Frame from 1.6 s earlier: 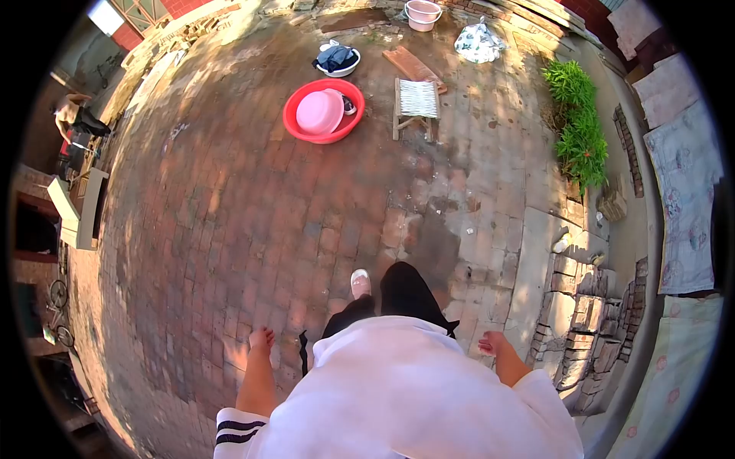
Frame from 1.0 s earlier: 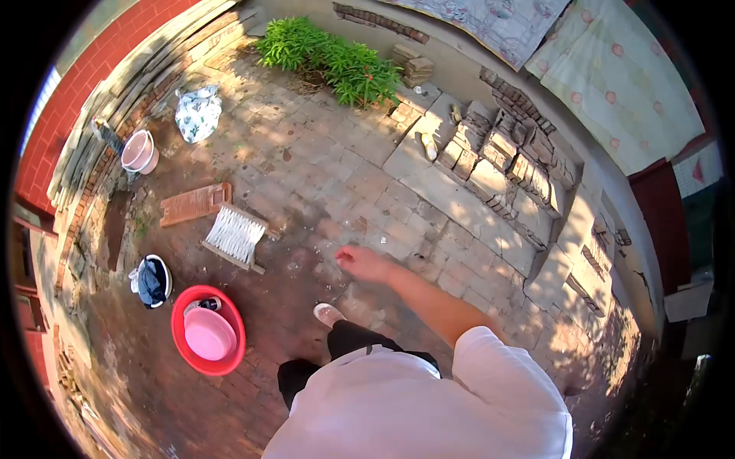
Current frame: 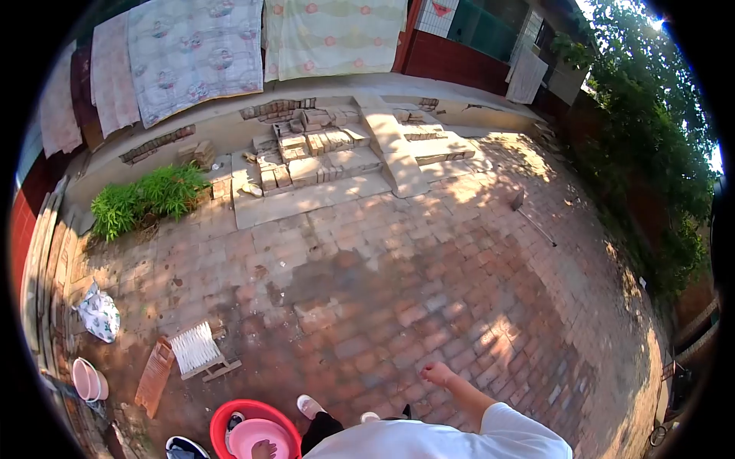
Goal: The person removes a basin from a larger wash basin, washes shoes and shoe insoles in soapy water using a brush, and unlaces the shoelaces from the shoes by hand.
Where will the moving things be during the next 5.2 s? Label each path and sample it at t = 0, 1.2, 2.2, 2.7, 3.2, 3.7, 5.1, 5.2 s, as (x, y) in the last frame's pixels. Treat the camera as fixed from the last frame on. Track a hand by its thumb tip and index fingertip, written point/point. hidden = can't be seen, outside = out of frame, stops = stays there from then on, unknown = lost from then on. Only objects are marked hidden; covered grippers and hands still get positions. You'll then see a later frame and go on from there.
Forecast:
left hand: (264, 441)/(267, 443) outside outside outside outside outside outside outside
right hand: (421, 373)/(422, 376) (384, 402)/(385, 393) (368, 300)/(374, 239) (341, 233)/(343, 233) (292, 431)/(294, 429) (300, 449)/(300, 447) (242, 429)/(249, 427) (241, 430)/(248, 430)

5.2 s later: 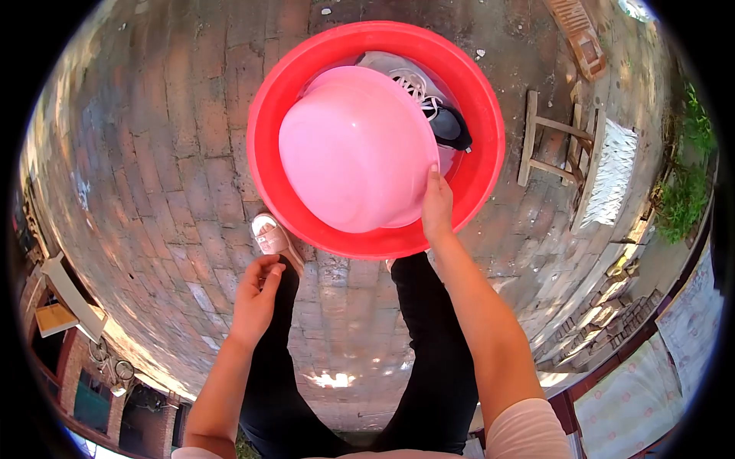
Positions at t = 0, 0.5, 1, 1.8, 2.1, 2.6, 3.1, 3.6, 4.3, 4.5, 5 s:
small pink plastic basin: (358, 149) (376, 114) (110, 112) (176, 93) stops
gray and navy sneaker: (424, 101) (414, 99) (404, 97) (400, 123) (397, 138) (409, 117) (384, 153) (410, 144) (421, 142) (419, 145) (432, 153)
gray and navy sneaker: hidden hidden (378, 171) (374, 188) (354, 175) (336, 153) (341, 150) (338, 167) (356, 163) stops
left hand: (278, 274)/(276, 262) (222, 136)/(257, 118) (83, 144)/(87, 138) (353, 150)/(346, 121) (362, 147)/(357, 120) (350, 122)/(344, 108) (354, 118)/(348, 107) (354, 140)/(349, 131) (373, 95)/(368, 88) (390, 113)/(386, 108) (355, 74)/(364, 72)
right hand: (438, 166)/(424, 172) (500, 157)/(474, 146) (427, 115)/(446, 104) (404, 131)/(418, 119) (399, 142)/(401, 136) (416, 122)/(439, 106) (398, 154)/(399, 123) (407, 133)/(426, 111) (427, 113)/(417, 113) (432, 116)/(418, 118) (377, 113)/(374, 97)

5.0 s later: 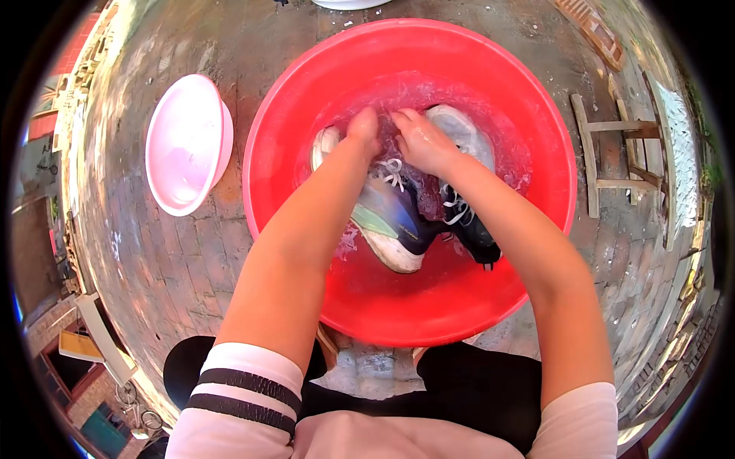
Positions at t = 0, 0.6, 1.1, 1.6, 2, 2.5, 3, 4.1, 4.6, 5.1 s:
left hand: (374, 107)/(386, 105) (377, 133)/(374, 130) (381, 163)/(379, 156) (383, 174)/(383, 162) (394, 153)/(388, 142) (449, 156)/(453, 146) (461, 149)/(469, 141) (403, 123)/(395, 117) (507, 223)/(525, 212) (394, 120)/(395, 121)
right hand: (404, 139)/(397, 118) (312, 180)/(302, 170) (383, 125)/(379, 127) (276, 235)/(263, 233) (388, 145)/(378, 139) (416, 136)/(409, 140) (426, 137)/(425, 139) (411, 127)/(407, 138) (395, 131)/(392, 144) (373, 135)/(374, 145)

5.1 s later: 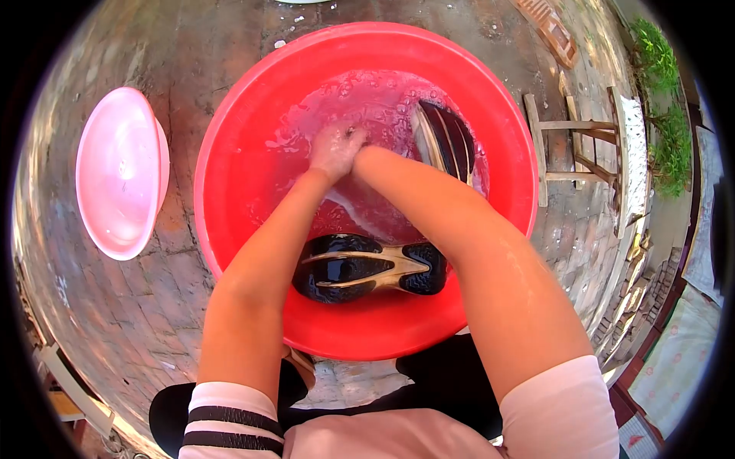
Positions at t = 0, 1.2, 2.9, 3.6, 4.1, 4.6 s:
gray and navy sneaker: (369, 267) (369, 267) (369, 267) (369, 267) (369, 267) (389, 281)
white scrub brush: (353, 213) (353, 213) (353, 213) (353, 213) (370, 206) (385, 199)
left hand: (355, 132)/(353, 131) (493, 251)/(480, 234) (335, 148)/(328, 147) (343, 180)/(339, 177) (355, 204)/(342, 188) (377, 271)/(367, 237)
right hand: (325, 145)/(324, 155) (340, 150)/(337, 158) (342, 132)/(345, 131) (277, 236)/(267, 238) (343, 194)/(330, 181) (405, 228)/(408, 223)

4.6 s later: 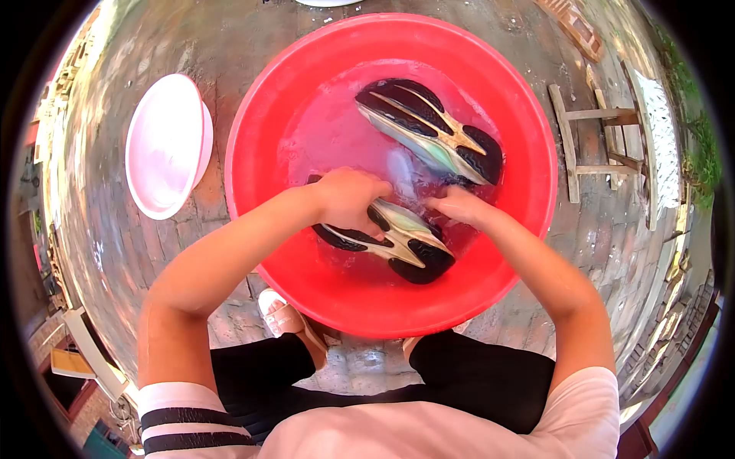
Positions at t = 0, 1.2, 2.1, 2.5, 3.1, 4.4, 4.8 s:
gray and navy sneaker: (431, 131) (431, 131) (431, 131) (431, 131) (431, 131) (432, 155) (431, 156)
gray and navy sneaker: (382, 233) (333, 156) (359, 149) (361, 158) (347, 155) (331, 137) (331, 137)
white scrub brush: (405, 180) (402, 184) (404, 185) (403, 192) (414, 194) (445, 174) (421, 171)
gray and yellow-green insole: hidden hidden hidden hidden (392, 194) (389, 255) (389, 255)
left hand: (380, 234)/(375, 203) (331, 178)/(337, 156) (346, 159)/(362, 172) (353, 168)/(365, 181) (342, 172)/(341, 169) (425, 146)/(430, 160) (406, 136)/(409, 153)
right hand: (419, 203)/(426, 203) (369, 184)/(379, 180) (380, 184)/(373, 179) (382, 196)/(368, 189) (390, 192)/(388, 190) (432, 177)/(427, 175) (423, 178)/(421, 171)

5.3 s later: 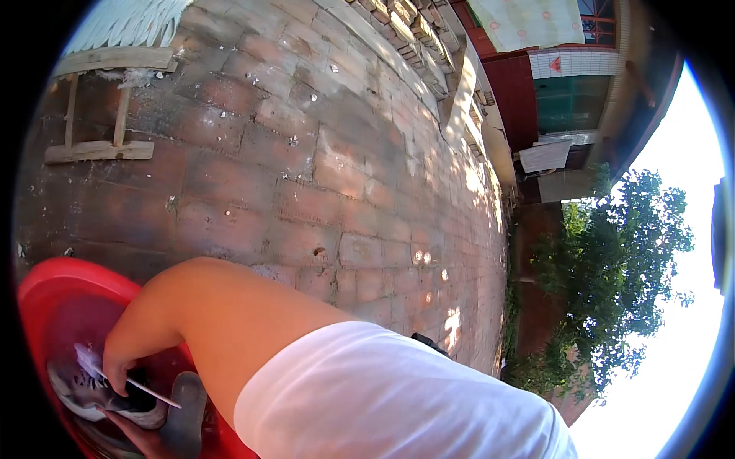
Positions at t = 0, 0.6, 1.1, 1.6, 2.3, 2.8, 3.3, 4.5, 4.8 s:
gray and navy sneaker: (106, 396) (87, 406) (90, 416) (116, 421) outside stops
gray and navy sneaker: (101, 441) (101, 441) (101, 441) (101, 441) (119, 445) (123, 436) (131, 436) (131, 435) (129, 428)
white scrub brush: (124, 378) (105, 365) (113, 362) (94, 369) (117, 336) (125, 382) hidden hidden hidden
gray and yellow-green insole: hidden (117, 386) (110, 445) hidden hidden hidden (122, 408) (107, 419) (107, 419)
left hand: (101, 409)/(110, 392) (87, 412)/(95, 396) (89, 410)/(99, 407) (115, 414)/(130, 398) unknown
right hand: (121, 387)/(120, 380) (106, 377)/(107, 373) (111, 372)/(114, 354) (97, 377)/(91, 363) (119, 347)/(116, 338) (93, 365)/(78, 354) (127, 367)/(117, 353) (59, 331)/(57, 331) (76, 338)/(74, 336)

